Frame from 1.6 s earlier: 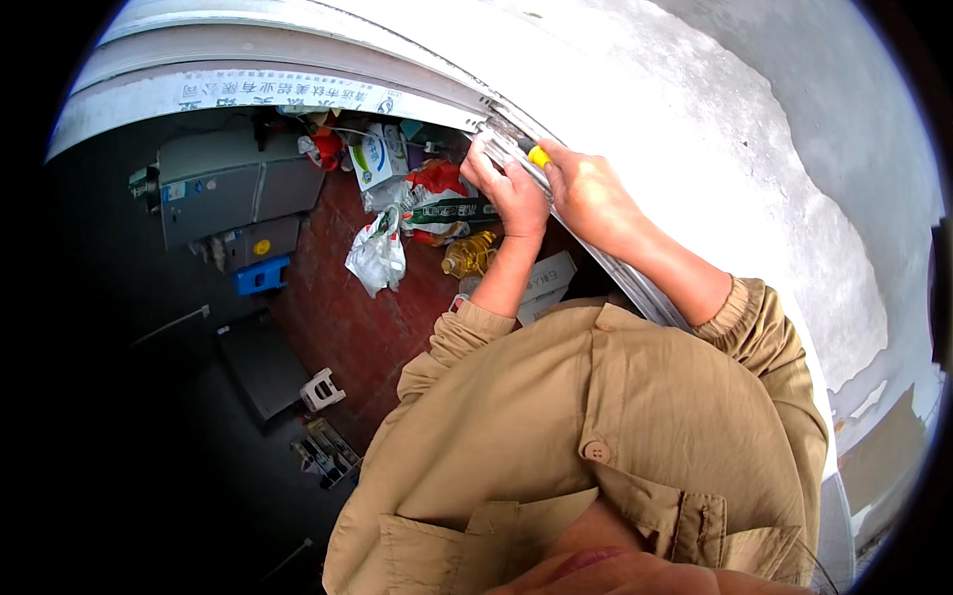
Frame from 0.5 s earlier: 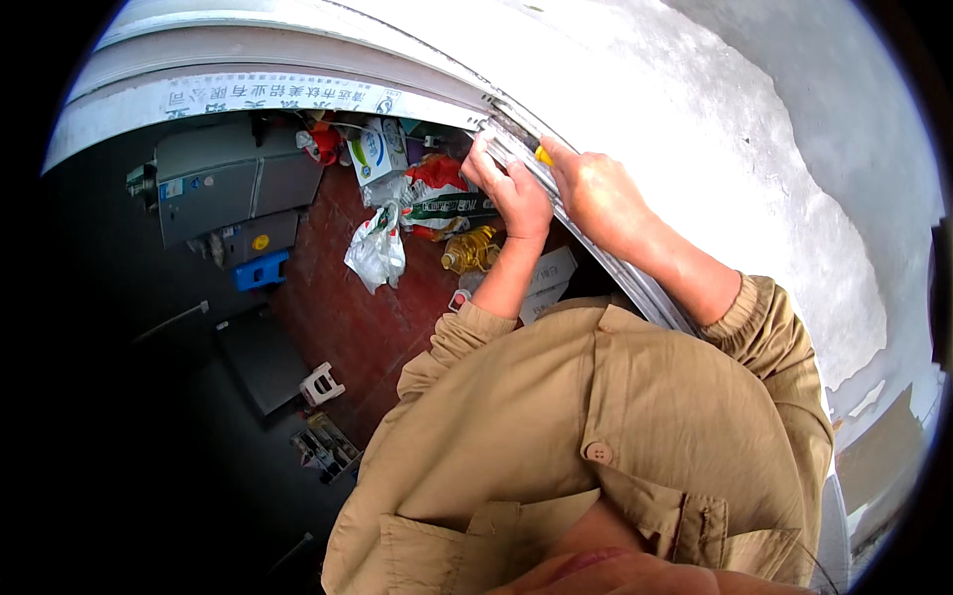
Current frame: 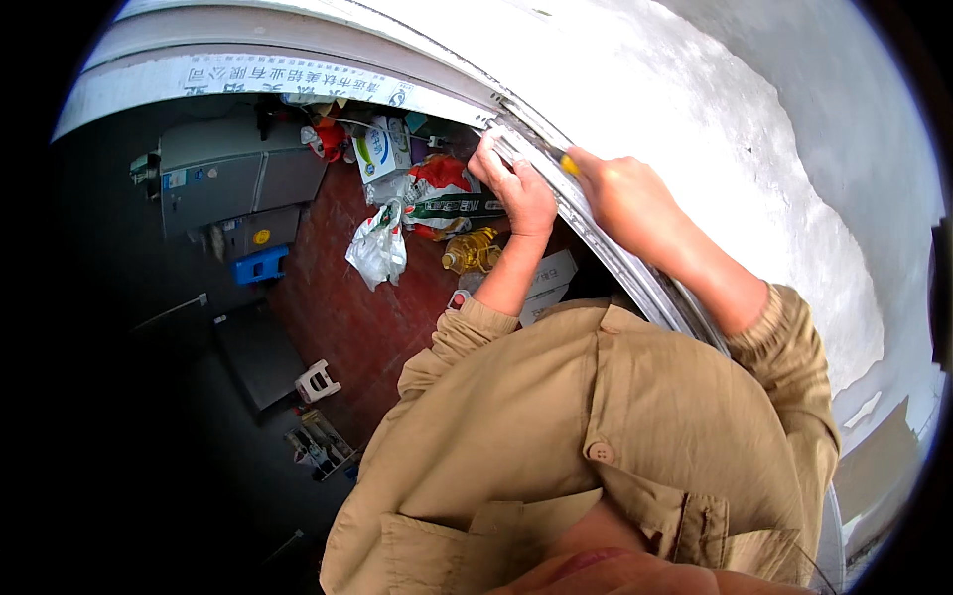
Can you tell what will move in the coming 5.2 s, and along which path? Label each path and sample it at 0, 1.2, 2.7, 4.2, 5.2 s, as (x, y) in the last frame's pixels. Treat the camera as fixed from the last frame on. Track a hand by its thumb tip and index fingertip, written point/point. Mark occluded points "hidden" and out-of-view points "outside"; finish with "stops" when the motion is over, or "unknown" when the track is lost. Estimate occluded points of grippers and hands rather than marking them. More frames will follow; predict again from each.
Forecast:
yellow-handled screwdriver: (569, 164) (640, 163) (654, 189) (632, 196) (636, 205)
left hand: (519, 161)/(493, 130) (533, 144)/(511, 123) (533, 151)/(509, 135) (534, 145)/(499, 115) (582, 82)/(568, 64)
right hand: (584, 181)/(575, 163) (657, 179)/(650, 151) (672, 206)/(662, 179) (650, 212)/(639, 185) (653, 219)/(640, 195)

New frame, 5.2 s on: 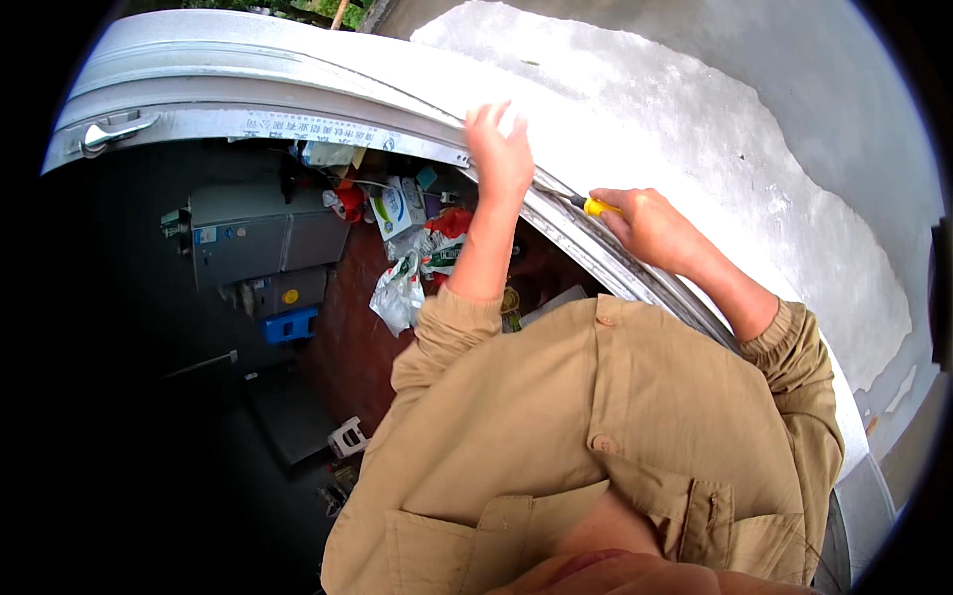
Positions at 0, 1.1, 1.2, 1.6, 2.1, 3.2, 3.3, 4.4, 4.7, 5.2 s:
yellow-handled screwdriver: (591, 205) (588, 205) (587, 201) (538, 146) hidden (467, 106) (470, 110) (488, 122) (493, 125) (503, 118)
left hand: (529, 115)/(516, 103) (511, 143)/(492, 145) (560, 76)/(554, 60) (495, 162)/(498, 171) (498, 161)/(501, 159) (490, 176)/(478, 148) stops
right hand: (607, 213)/(595, 197) (603, 214)/(593, 199) (601, 212)/(591, 195) (554, 155)/(547, 146) (469, 109)/(466, 111) (493, 109)/(492, 109) (492, 110)/(491, 110) (488, 103)/(486, 104) (503, 114)/(512, 111) (512, 105)/(520, 102)

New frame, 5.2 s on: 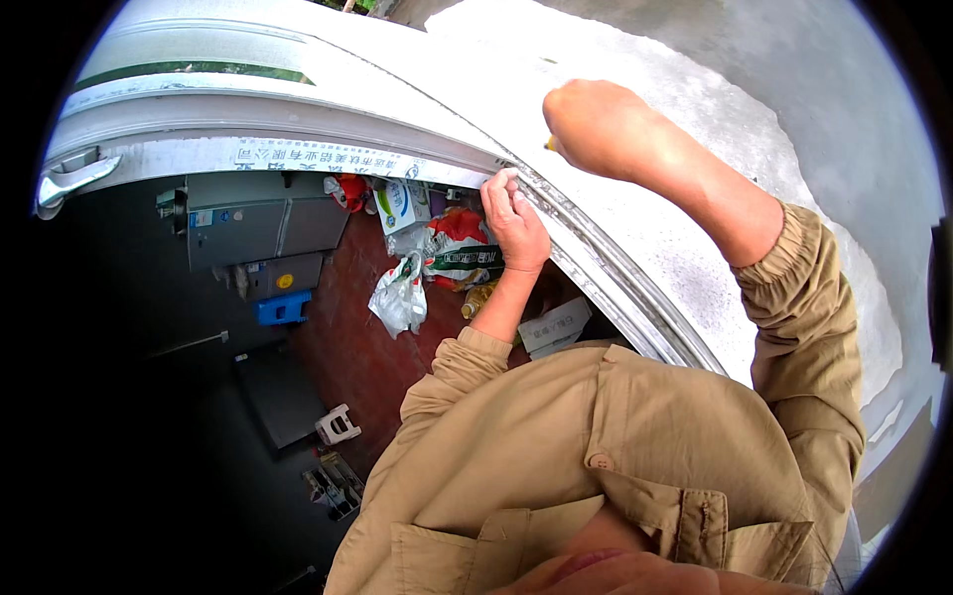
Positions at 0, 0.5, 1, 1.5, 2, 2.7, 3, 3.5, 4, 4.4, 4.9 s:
yellow-handled screwdriver: (551, 144) (556, 169) hidden hidden hidden (522, 144) (527, 145) (535, 146) (543, 147) (552, 153) (579, 172)
right hand: (563, 132)/(572, 129) (570, 154)/(570, 150) (545, 141)/(541, 137) (540, 132)/(536, 132) (535, 127)/(532, 129) (528, 114)/(525, 116) (509, 117)/(508, 119) (510, 141)/(506, 138) (552, 122)/(549, 120) (562, 134)/(557, 129) (604, 185)/(591, 168)

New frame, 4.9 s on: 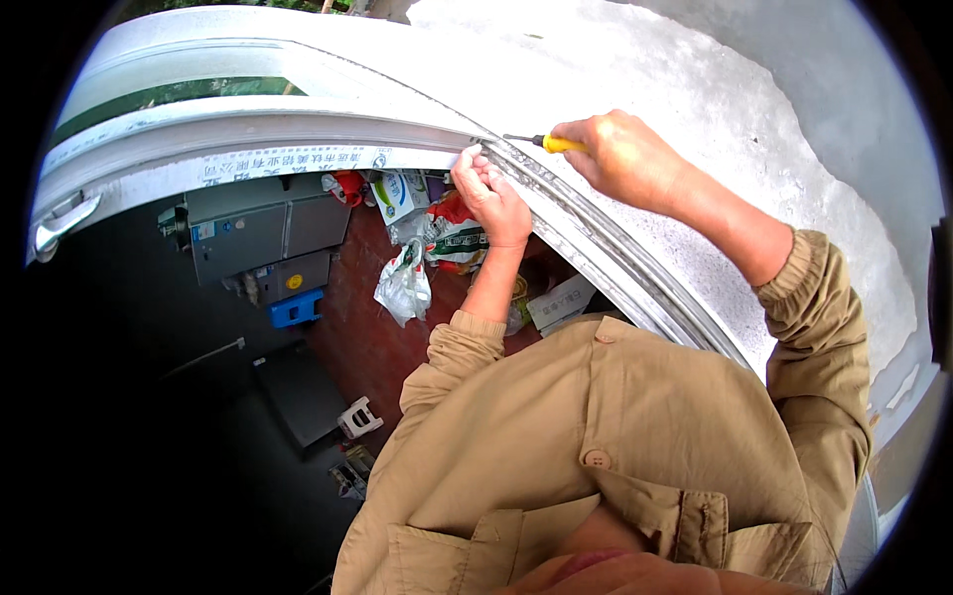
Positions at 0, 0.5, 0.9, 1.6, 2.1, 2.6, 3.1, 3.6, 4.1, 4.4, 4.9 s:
yellow-handled screwdriver: (551, 143) (546, 155) (520, 141) (545, 161) (566, 178) (516, 119) (541, 106) (494, 94) (538, 127) (517, 116) (513, 105)
right hand: (578, 152)/(564, 137) (559, 165)/(552, 146) (536, 152)/(527, 134) (565, 173)/(551, 154) (584, 190)/(574, 166) (533, 125)/(524, 112) (552, 98)/(539, 94) (507, 92)/(498, 88) (554, 121)/(543, 116) (539, 122)/(526, 117) (530, 100)/(518, 97)

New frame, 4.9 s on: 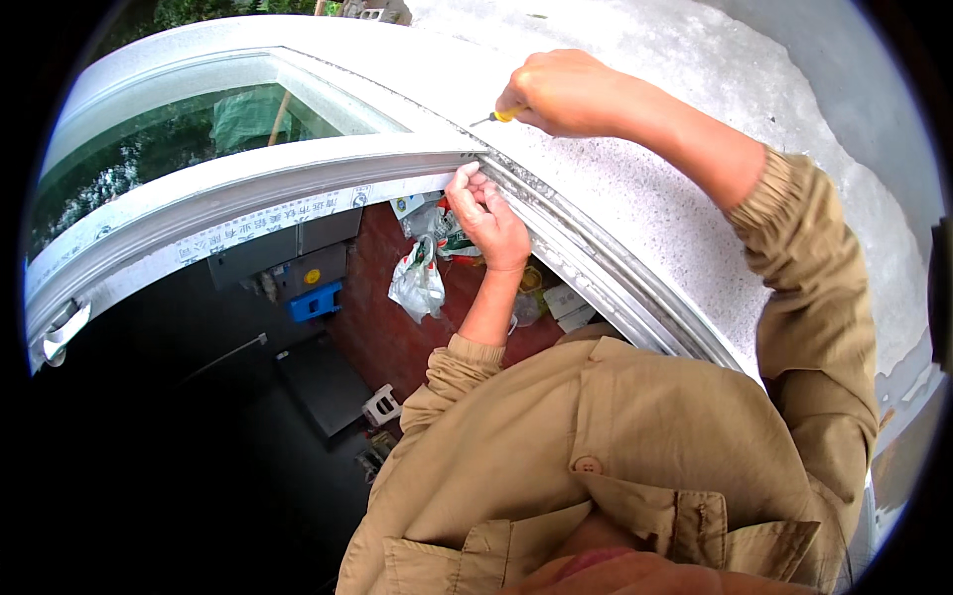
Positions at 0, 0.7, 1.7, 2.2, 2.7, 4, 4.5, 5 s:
yellow-handled screwdriver: (503, 115) (497, 108) (488, 107) (491, 123) (482, 128) hidden (426, 99) (428, 114)
right hand: (522, 109)/(509, 104) (519, 105)/(505, 99) (512, 107)/(498, 99) (513, 117)/(504, 113) (503, 114)/(509, 114) (450, 127)/(447, 124) (428, 114)/(436, 96) (441, 117)/(433, 108)

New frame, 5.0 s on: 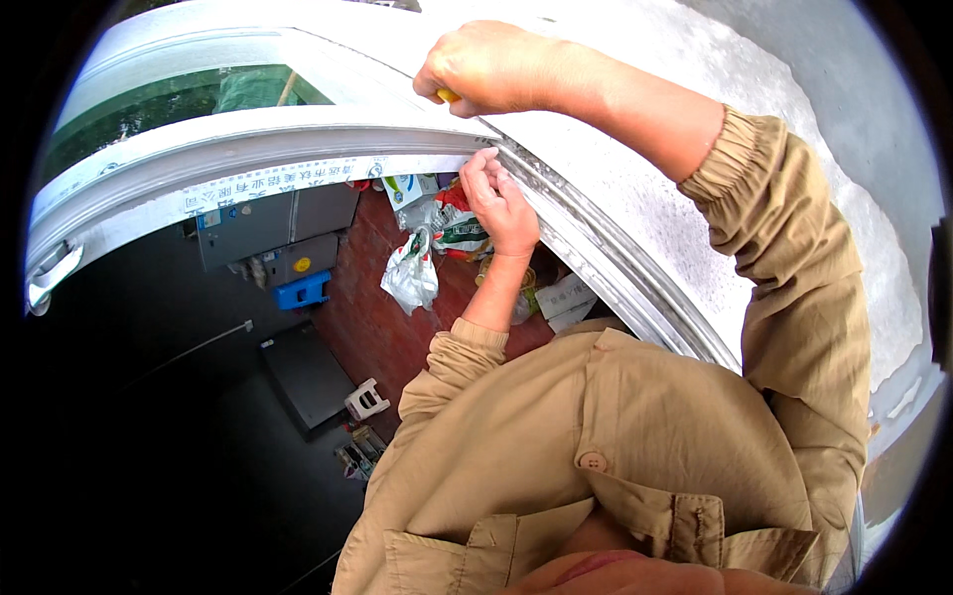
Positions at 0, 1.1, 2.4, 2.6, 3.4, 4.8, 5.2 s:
yellow-handled screwdriver: (448, 95) (544, 141) (793, 324) (787, 321) (776, 322) (767, 316) (773, 314)
left hand: (501, 175)/(493, 150) (514, 168)/(508, 143) (545, 159)/(521, 154) (558, 113)/(546, 116) (546, 164)/(520, 150) (541, 157)/(516, 144) (577, 78)/(561, 71)
right hand: (460, 100)/(454, 90) (555, 143)/(557, 130) (807, 348)/(815, 332) (805, 344)/(813, 329) (790, 344)/(799, 327) (781, 339)/(790, 320) (785, 335)/(793, 319)

